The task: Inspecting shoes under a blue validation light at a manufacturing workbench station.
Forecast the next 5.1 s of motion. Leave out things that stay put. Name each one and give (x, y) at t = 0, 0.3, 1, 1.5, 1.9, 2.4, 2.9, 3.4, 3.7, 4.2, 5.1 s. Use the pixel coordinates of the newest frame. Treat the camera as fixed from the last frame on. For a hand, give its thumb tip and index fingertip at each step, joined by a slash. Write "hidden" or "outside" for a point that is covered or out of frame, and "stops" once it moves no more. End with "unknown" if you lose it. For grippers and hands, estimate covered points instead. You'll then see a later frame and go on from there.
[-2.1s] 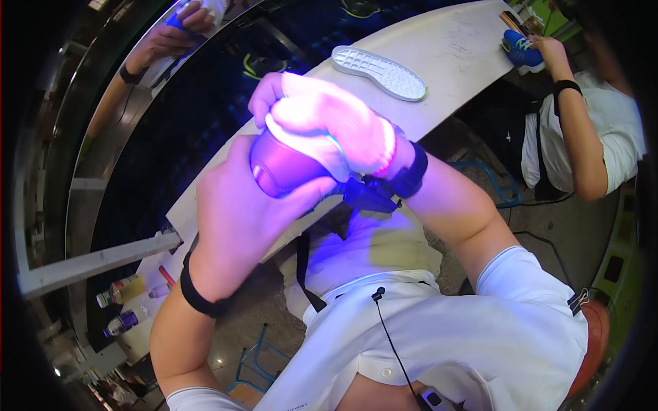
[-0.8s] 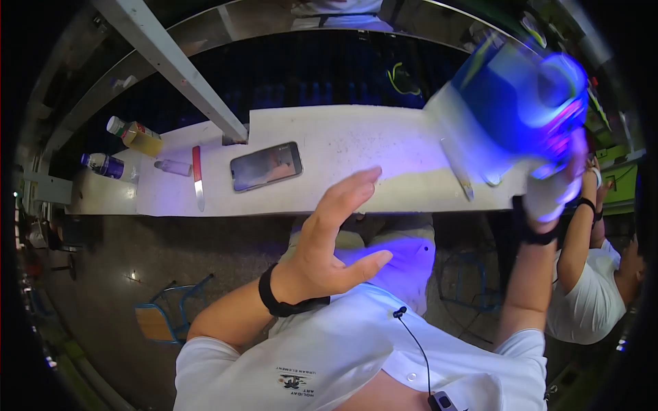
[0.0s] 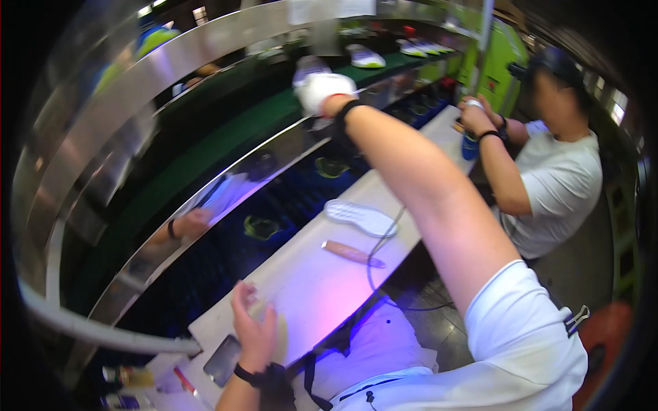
blue laced shoe upper: (262, 228) (252, 233) (285, 315) (287, 290) (306, 316) (313, 330) (317, 345) (309, 347) (292, 353) (283, 358) (324, 321)
white and lime shoe sole: (311, 74) (312, 73) (288, 103) (356, 279) (372, 281) (332, 349) (337, 365) (321, 373) (299, 380) (299, 383) (339, 340)
left hand: (268, 307)/(241, 283) (262, 220)/(239, 236) (268, 331)/(264, 315) (308, 277)/(291, 276) (324, 329)/(287, 313) (329, 366)/(310, 359) (337, 380)/(306, 378) (314, 380)/(297, 357) (301, 387)/(278, 365) (296, 399)/(271, 379) (329, 362)/(315, 334)
right hand: (302, 92)/(313, 93) (308, 102)/(312, 91) (264, 137)/(271, 125) (369, 256)/(369, 244) (396, 275)/(386, 253) (343, 353)/(344, 331) (347, 376)/(352, 347) (332, 379)/(341, 357) (318, 365)/(317, 350) (311, 372)/(314, 348) (358, 364)/(343, 305)

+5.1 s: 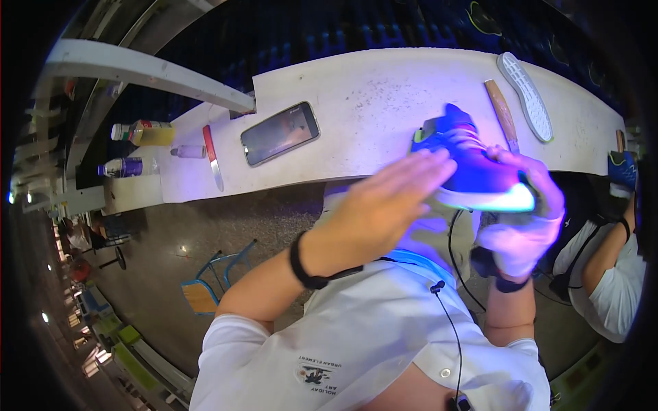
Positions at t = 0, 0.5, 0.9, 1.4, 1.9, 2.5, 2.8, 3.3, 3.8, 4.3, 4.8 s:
blue laced shoe upper: (465, 159) (480, 166) (491, 171) (481, 153) (465, 144) (436, 98) (411, 96) (452, 101) (501, 190) (390, 155) (391, 154)
white and lime shoe sole: (483, 200) (493, 216) (500, 211) (486, 180) (464, 171) (475, 103) (481, 92) (478, 96) (518, 161) (409, 190) (416, 191)
left hand: (425, 210)/(451, 166) (490, 226)/(482, 203) (484, 221)/(475, 194) (452, 177)/(461, 156) (422, 168)/(431, 135) (435, 133)/(436, 61) (420, 128)/(406, 66) (458, 140)/(431, 75) (477, 207)/(495, 136) (386, 213)/(365, 131) (370, 210)/(347, 133)
right hand: (472, 247)/(526, 166) (506, 237)/(522, 172) (501, 225)/(518, 184) (508, 190)/(511, 171) (500, 177)/(508, 154) (456, 74)/(449, 48) (518, 52)/(490, 40) (482, 65)/(455, 55) (535, 168)/(492, 119) (421, 198)/(435, 133) (444, 167)/(442, 128)

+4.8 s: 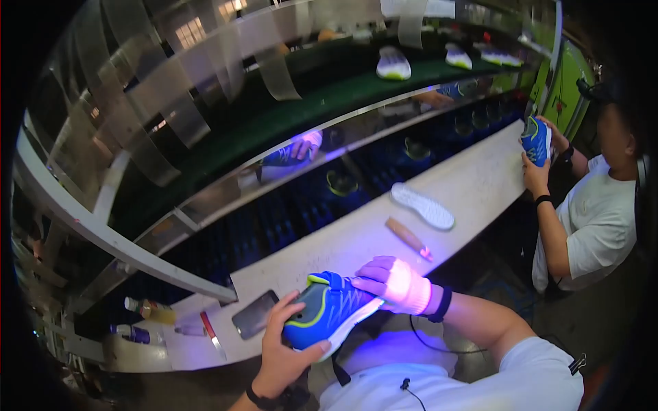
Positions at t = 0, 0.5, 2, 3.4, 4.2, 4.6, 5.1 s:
blue laced shoe upper: (327, 308) outside hidden hidden hidden hidden hidden
white and lime shoe sole: (352, 324) outside hidden hidden hidden hidden hidden
blue laced shoe upper: (342, 184) (342, 184) (320, 292) (348, 298) (362, 311) (349, 303) (337, 310)
white and lime shoe sole: (393, 64) (393, 64) (378, 74) (379, 308) (373, 330) (353, 327) (333, 340)
left hand: (325, 344)/(296, 305) (308, 318)/(272, 277) (328, 292)/(320, 276) (363, 309)/(357, 303) (361, 348)/(335, 332) (334, 328)/(335, 309) (347, 360)/(326, 322)
right hand: (371, 300)/(353, 280) outside (381, 82)/(386, 70) (396, 307)/(399, 293) (376, 341)/(392, 320) (356, 339)/(373, 314) (348, 332)/(355, 320)

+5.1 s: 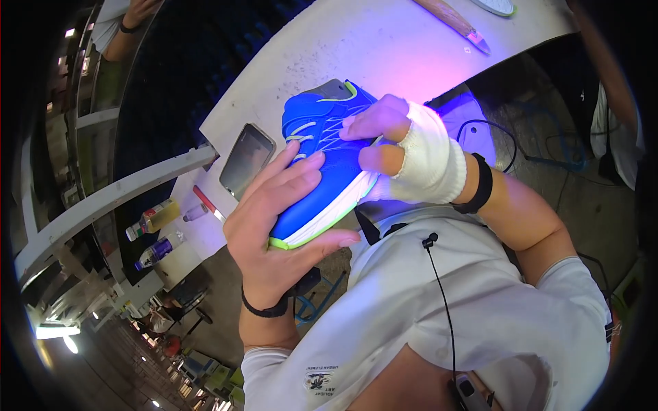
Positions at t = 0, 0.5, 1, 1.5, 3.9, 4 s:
blue laced shoe upper: (324, 159) (305, 172) (316, 157) (410, 117) (285, 81) (286, 74)
white and lime shoe sole: (331, 214) (321, 203) (345, 186) (446, 166) (311, 24) (309, 25)
left hand: (363, 240)/(315, 177) (310, 227)/(280, 176) (331, 205)/(281, 156) (416, 171)/(396, 140) (314, 96)/(277, 57) (316, 84)/(279, 53)
right hand: (363, 176)/(369, 161) (346, 182)/(355, 153) (354, 183)/(362, 160) (456, 210)/(454, 101) outside outside/(243, 6)

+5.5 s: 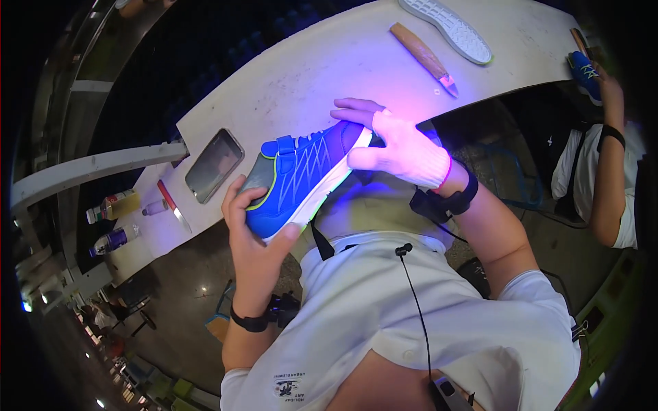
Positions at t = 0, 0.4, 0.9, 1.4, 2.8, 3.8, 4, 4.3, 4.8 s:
blue laced shoe upper: (298, 177) (304, 179) (307, 176) (314, 176) hidden hidden hidden hidden hidden
white and lime shoe sole: (327, 187) (338, 190) (343, 191) (353, 188) hidden hidden hidden hidden hidden
blue laced shoe upper: outside outside outside outside outside outside (327, 5) (325, 90) (336, 76)
left hand: (293, 225)/(259, 190) (300, 213)/(260, 191) (303, 215)/(263, 189) (306, 215)/(271, 189) (309, 220)/(288, 191) outside/(277, 6) outside (266, 99)/(287, 90) (333, 90)/(310, 63)
right hand: (350, 167)/(337, 112) (353, 186)/(346, 125) (357, 188)/(352, 128) (378, 171)/(363, 128) unknown

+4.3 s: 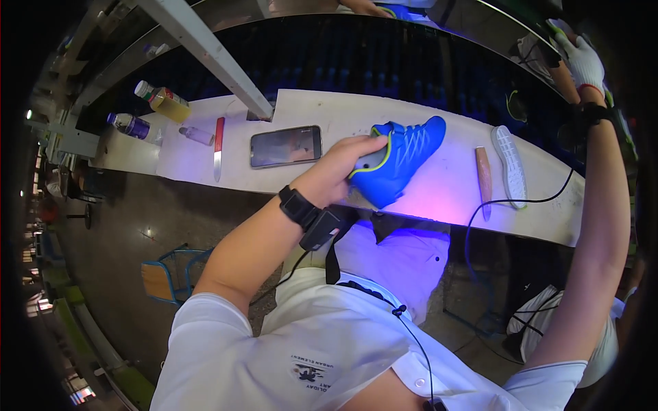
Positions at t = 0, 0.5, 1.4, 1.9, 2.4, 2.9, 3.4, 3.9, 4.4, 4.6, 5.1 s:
blue laced shoe upper: (399, 157) (397, 153) (484, 209) (484, 230) (484, 220) (447, 203) (388, 189) (362, 187) (416, 201) (418, 205) (472, 210)
white and lime shoe sole: (560, 31) (557, 165) (427, 235) (397, 246) (364, 254) (333, 232) (323, 224) (344, 225) (434, 247) (435, 257) (437, 262)
left hand: (385, 139)/(394, 143) (422, 167)/(421, 138) (405, 222)/(408, 209) (393, 261)/(369, 226) (379, 256)/(378, 204) (365, 243)/(364, 196) (314, 225)/(315, 175) (326, 226)/(312, 168) (390, 252)/(406, 223) (411, 258)/(409, 233) (428, 261)/(423, 236)
right hand: (557, 33)/(564, 36) (589, 228)/(598, 210) (440, 249)/(451, 232) (402, 259)/(431, 246) (377, 261)/(416, 241) (368, 233)/(389, 219) (350, 226)/(377, 211) (347, 225)/(367, 216) (422, 286)/(456, 225) (415, 282)/(452, 226) (422, 269)/(451, 231)

